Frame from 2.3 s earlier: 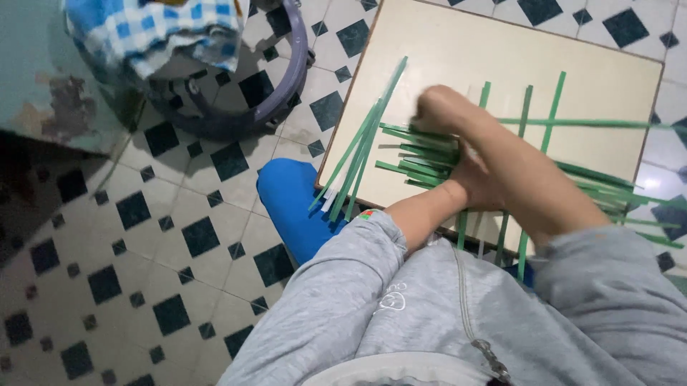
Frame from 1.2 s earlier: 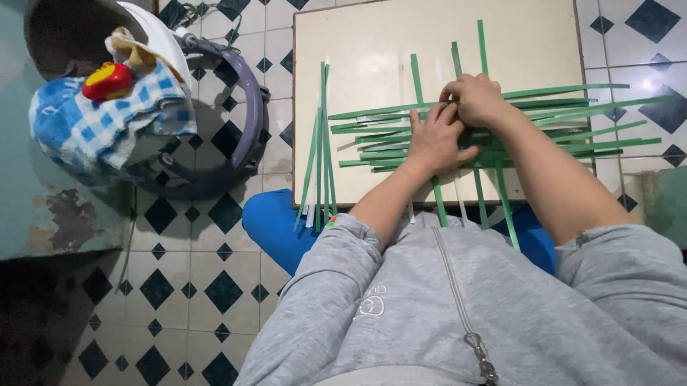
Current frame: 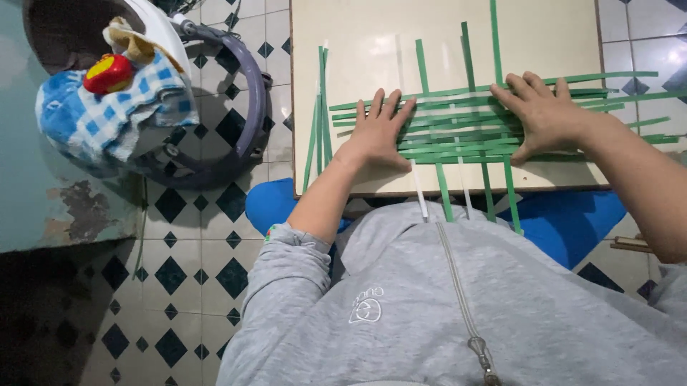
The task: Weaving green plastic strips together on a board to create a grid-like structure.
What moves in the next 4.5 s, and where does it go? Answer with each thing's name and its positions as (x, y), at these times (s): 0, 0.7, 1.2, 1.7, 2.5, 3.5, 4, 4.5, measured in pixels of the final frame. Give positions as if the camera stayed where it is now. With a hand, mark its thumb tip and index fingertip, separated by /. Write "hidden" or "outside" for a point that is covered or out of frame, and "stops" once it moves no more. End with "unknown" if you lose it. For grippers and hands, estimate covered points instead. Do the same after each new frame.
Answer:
woven grid of green and white strips: (467, 129) (464, 129) (466, 126) (469, 129) (462, 109) (465, 107) stops
long green plastic strip: (488, 88) (487, 87) (487, 86) (474, 88) (466, 67) stops
left hand: (409, 169)/(414, 98) (408, 169)/(416, 92) (407, 170)/(416, 94) (406, 169)/(413, 96) (399, 148)/(410, 73) (407, 150)/(419, 73) (399, 148)/(412, 67) (423, 156)/(421, 144)
right hand: (510, 166)/(490, 85) (509, 162)/(486, 84) (545, 83)/(544, 75) (524, 87)/(521, 77) (513, 139)/(487, 70) (505, 143)/(481, 69) (511, 145)/(486, 69) (465, 162)/(466, 145)

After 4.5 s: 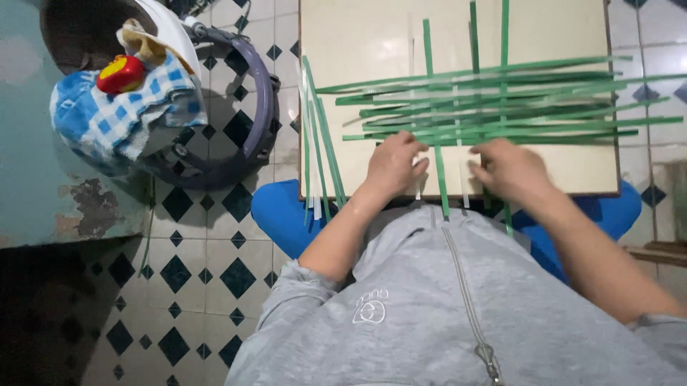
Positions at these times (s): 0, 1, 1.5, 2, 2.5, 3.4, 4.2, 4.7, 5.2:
woven grid of green and white strips: (472, 109) (472, 109) (472, 109) (480, 106) (492, 110) stops
long green plastic strip: (472, 72) (472, 72) (472, 72) (469, 68) (488, 71) stops
bunch of loose green and white strips: (317, 142) (314, 143) (307, 139) (307, 139) (307, 139) (286, 145) (319, 134) (326, 127) (326, 127)
translucent white plastic strip: hidden hidden hidden hidden hidden hidden hidden (301, 134) (412, 125)
left hand: (428, 163)/(426, 150) (330, 121)/(323, 106) (360, 83)/(362, 74) (382, 89)/(389, 83) (308, 100)/(296, 85) (295, 155)/(294, 159) (324, 139)/(326, 131) (303, 133)/(305, 130) (420, 125)/(426, 129)
right hand: (470, 169)/(472, 152) (445, 184)/(447, 168) (491, 170)/(510, 169) (515, 152)/(522, 146) (542, 149)/(554, 140) (475, 147)/(478, 135) (477, 142)/(473, 86) (478, 127)/(478, 82) (414, 127)/(413, 117)

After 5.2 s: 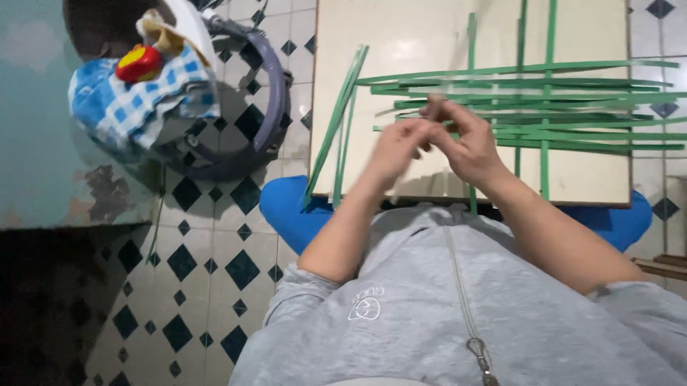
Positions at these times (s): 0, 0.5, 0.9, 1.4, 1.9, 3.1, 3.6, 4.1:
translucent white plastic strip: (424, 123) (654, 6) (670, 51) outside (608, 57) (620, 61) (584, 59) (585, 57)
left hand: (431, 124)/(437, 128) (513, 114)/(500, 66) (514, 120)/(494, 73) stops
right hand: (426, 125)/(425, 116) (671, 21)/(661, 7) (677, 46)/outside (630, 59)/(636, 65) (521, 67)/(528, 69) (525, 63)/(533, 52) (491, 33)/(513, 40) (502, 33)/(507, 29)

